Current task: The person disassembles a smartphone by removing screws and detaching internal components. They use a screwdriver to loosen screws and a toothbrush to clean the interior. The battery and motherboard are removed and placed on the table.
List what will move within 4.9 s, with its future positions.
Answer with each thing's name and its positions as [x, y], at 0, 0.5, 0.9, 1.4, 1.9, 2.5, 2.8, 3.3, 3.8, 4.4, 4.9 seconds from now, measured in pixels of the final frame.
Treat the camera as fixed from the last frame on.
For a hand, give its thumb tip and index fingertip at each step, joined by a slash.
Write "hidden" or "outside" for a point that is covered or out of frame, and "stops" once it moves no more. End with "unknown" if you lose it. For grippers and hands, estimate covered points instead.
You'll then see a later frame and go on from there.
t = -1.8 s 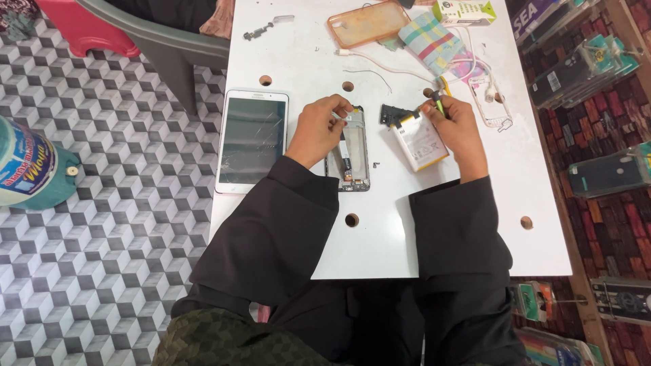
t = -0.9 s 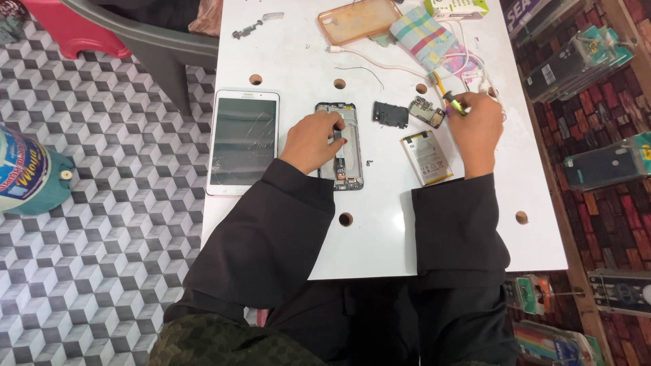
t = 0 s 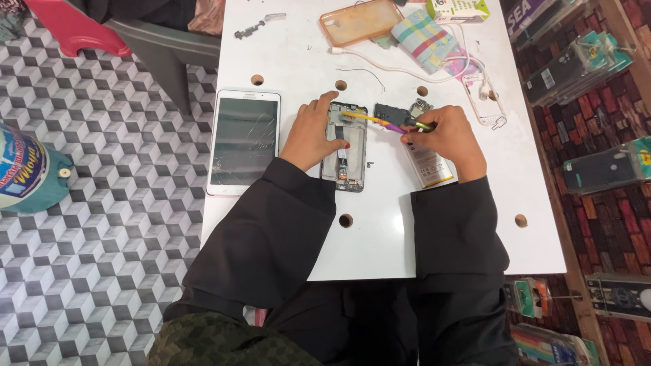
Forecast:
yellow and purple toothbrush: [392, 127] [381, 123] [379, 124] [384, 116] [383, 119] [384, 118] [383, 118] [382, 126] [382, 115] [398, 117] [404, 116]
green and black screwdriver: [422, 126] [407, 127] [407, 128] [410, 121] [408, 123] [409, 124] [408, 125] [410, 128] [407, 123] [425, 122] [424, 122]
right hand: [404, 139]/[410, 129] [392, 139]/[403, 131] [392, 139]/[400, 131] [395, 130]/[403, 123] [394, 131]/[399, 120] [397, 133]/[400, 125] [397, 131]/[396, 123] [398, 136]/[397, 125] [397, 126]/[398, 118] [415, 128]/[412, 115] [422, 123]/[417, 115]

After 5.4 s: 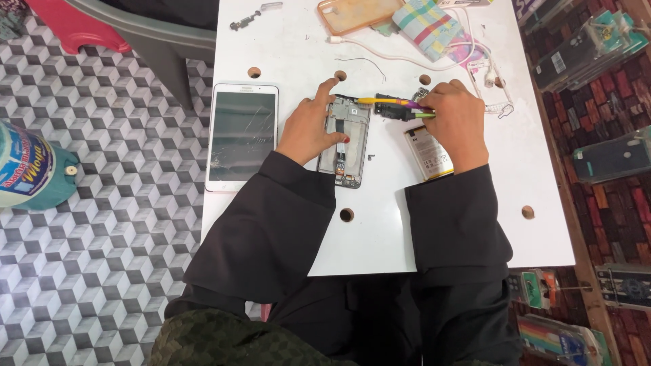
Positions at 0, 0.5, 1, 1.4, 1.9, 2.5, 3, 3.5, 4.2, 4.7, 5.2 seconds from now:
yellow and purple toothbrush: [410, 104] [412, 114] [412, 118] [409, 113] [390, 125] [385, 110] [383, 114] [385, 121] [389, 140] [393, 133] [398, 114]
green and black screwdriver: [423, 115] [428, 118] [431, 120] [428, 117] [413, 122] [402, 120] [400, 122] [416, 121] [407, 128] [411, 124] [416, 110]
left hand: [347, 144]/[335, 81] [345, 144]/[333, 81] [345, 144]/[333, 81] [346, 143]/[334, 81] [341, 139]/[335, 83] [340, 139]/[334, 82] [340, 139]/[334, 83] [334, 131]/[333, 89] [339, 130]/[337, 111] [341, 162]/[332, 150] [339, 181]/[336, 169]
right hand: [429, 114]/[421, 103] [430, 121]/[425, 110] [426, 126]/[426, 115] [422, 124]/[424, 112] [404, 136]/[408, 119] [404, 125]/[401, 112] [400, 124]/[395, 115] [402, 132]/[400, 123] [406, 137]/[395, 127] [414, 125]/[401, 122] [410, 116]/[410, 96]

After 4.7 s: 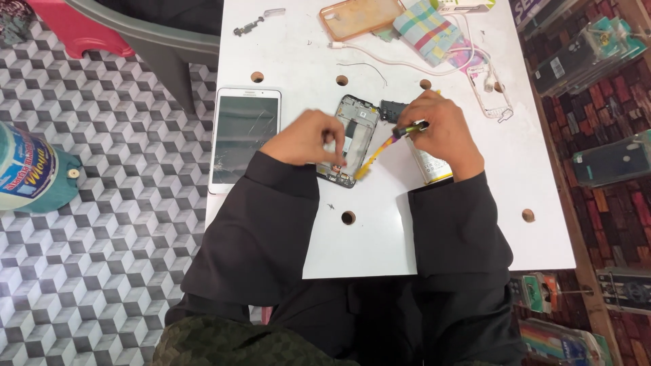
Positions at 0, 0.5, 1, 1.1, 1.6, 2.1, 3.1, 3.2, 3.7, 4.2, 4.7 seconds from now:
yellow and purple toothbrush: [395, 137] [399, 119] [413, 117] [422, 118] [403, 128] [395, 141] [383, 165] [374, 163] [374, 162] [385, 162] [396, 129]
green and black screwdriver: [412, 128] [418, 115] [426, 101] [427, 96] [416, 123] [413, 134] [403, 152] [393, 151] [391, 151] [408, 149] [420, 126]
small charging circuit board: hidden hidden hidden hidden [348, 167] [349, 161] [353, 146] [353, 146] [353, 145] [351, 144] [344, 116]
left hand: [343, 166]/[334, 153] [341, 185]/[338, 172] [333, 178]/[334, 165] [333, 176]/[334, 165] [338, 158]/[339, 157] [343, 156]/[341, 154] [344, 142]/[342, 143] [344, 142]/[342, 142] [344, 141]/[343, 142] [344, 141]/[343, 142] [342, 116]/[346, 118]
right hand: [416, 129]/[402, 126] [412, 120]/[411, 100] [414, 109]/[422, 94] [418, 107]/[423, 88] [400, 141]/[405, 122] [405, 158]/[403, 142] [399, 165]/[398, 167] [389, 163]/[389, 168] [389, 161]/[389, 164] [400, 161]/[408, 165] [408, 134]/[408, 138]

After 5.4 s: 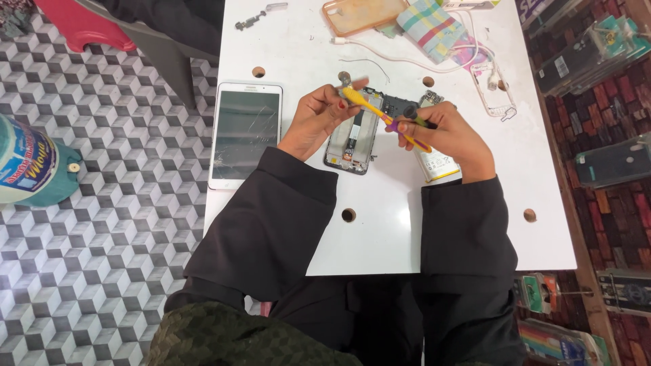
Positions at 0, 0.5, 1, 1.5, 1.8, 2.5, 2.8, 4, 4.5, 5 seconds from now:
yellow and purple toothbrush: [390, 122] [388, 123] [387, 118] [386, 118] [406, 96] [382, 123] [383, 120] [371, 115] [385, 104] [423, 98]
green and black screwdriver: [420, 121] [417, 121] [417, 117] [415, 118] [433, 100] [409, 121] [407, 119] [397, 118] [410, 109] [435, 100]
small charging circuit board: [344, 84] [337, 84] [342, 94] [354, 109] [349, 109] [323, 102] [341, 91] [332, 85] [339, 86] [363, 166]
left hand: [342, 103]/[336, 111] [341, 104]/[341, 102] [348, 108]/[347, 108] [354, 117]/[352, 115] [350, 110]/[346, 109] [339, 106]/[344, 97] [336, 108]/[348, 74] [298, 70]/[337, 65] [327, 82]/[343, 69] [355, 157]/[367, 159]
right hand: [399, 126]/[394, 130] [397, 128]/[391, 130] [397, 122]/[398, 132] [396, 124]/[401, 136] [415, 99]/[411, 110] [390, 129]/[396, 141] [390, 124]/[394, 136] [396, 124]/[388, 127] [398, 110]/[398, 121] [427, 104]/[433, 102]

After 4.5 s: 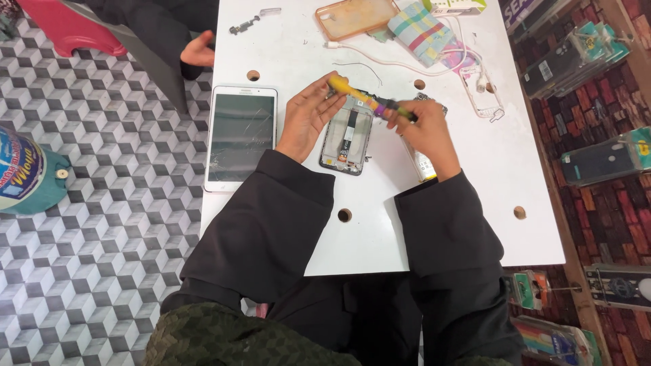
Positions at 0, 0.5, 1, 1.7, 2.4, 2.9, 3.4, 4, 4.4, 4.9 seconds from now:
yellow and purple toothbrush: [378, 108] [415, 101] [410, 105] stops
green and black screwdriver: [403, 112] [427, 103] [376, 146] [367, 160] [376, 163] [374, 154] [382, 149] [376, 137] stops
small charging circuit board: [334, 90] [359, 168] [353, 162] [349, 189] [366, 174] [363, 171] [377, 161] [367, 159] [365, 166] [363, 166]
left hand: [322, 87]/[337, 74] [351, 160]/[362, 161] [344, 154]/[354, 152] [336, 169]/[339, 162] [354, 170]/[354, 163] [360, 163]/[355, 159] stops
right hand: [391, 114]/[391, 124] [419, 108]/[425, 106] [362, 163]/[372, 156] [359, 189]/[366, 174] [379, 185]/[383, 174] [383, 172]/[371, 165] [385, 162]/[384, 158] [377, 160]/[373, 151] [379, 162]/[373, 152] [369, 168]/[376, 159]

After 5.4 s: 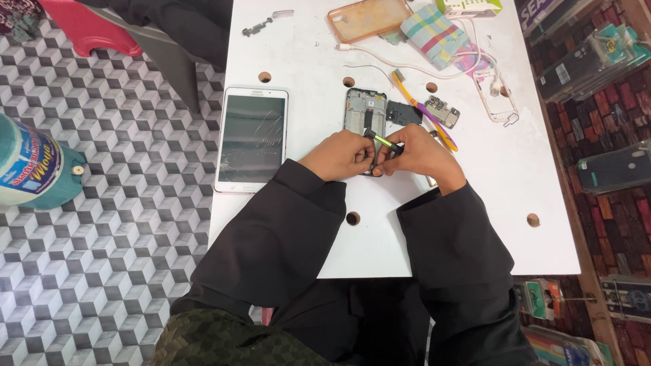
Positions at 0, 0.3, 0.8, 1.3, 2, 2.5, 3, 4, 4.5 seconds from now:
right hand: [383, 173]/[382, 164] [375, 173]/[380, 164] [373, 172]/[378, 163] [380, 177]/[382, 167] [377, 160]/[378, 160] [381, 154]/[378, 156] [381, 151]/[378, 153] [384, 144]/[380, 148] [383, 143]/[380, 147]

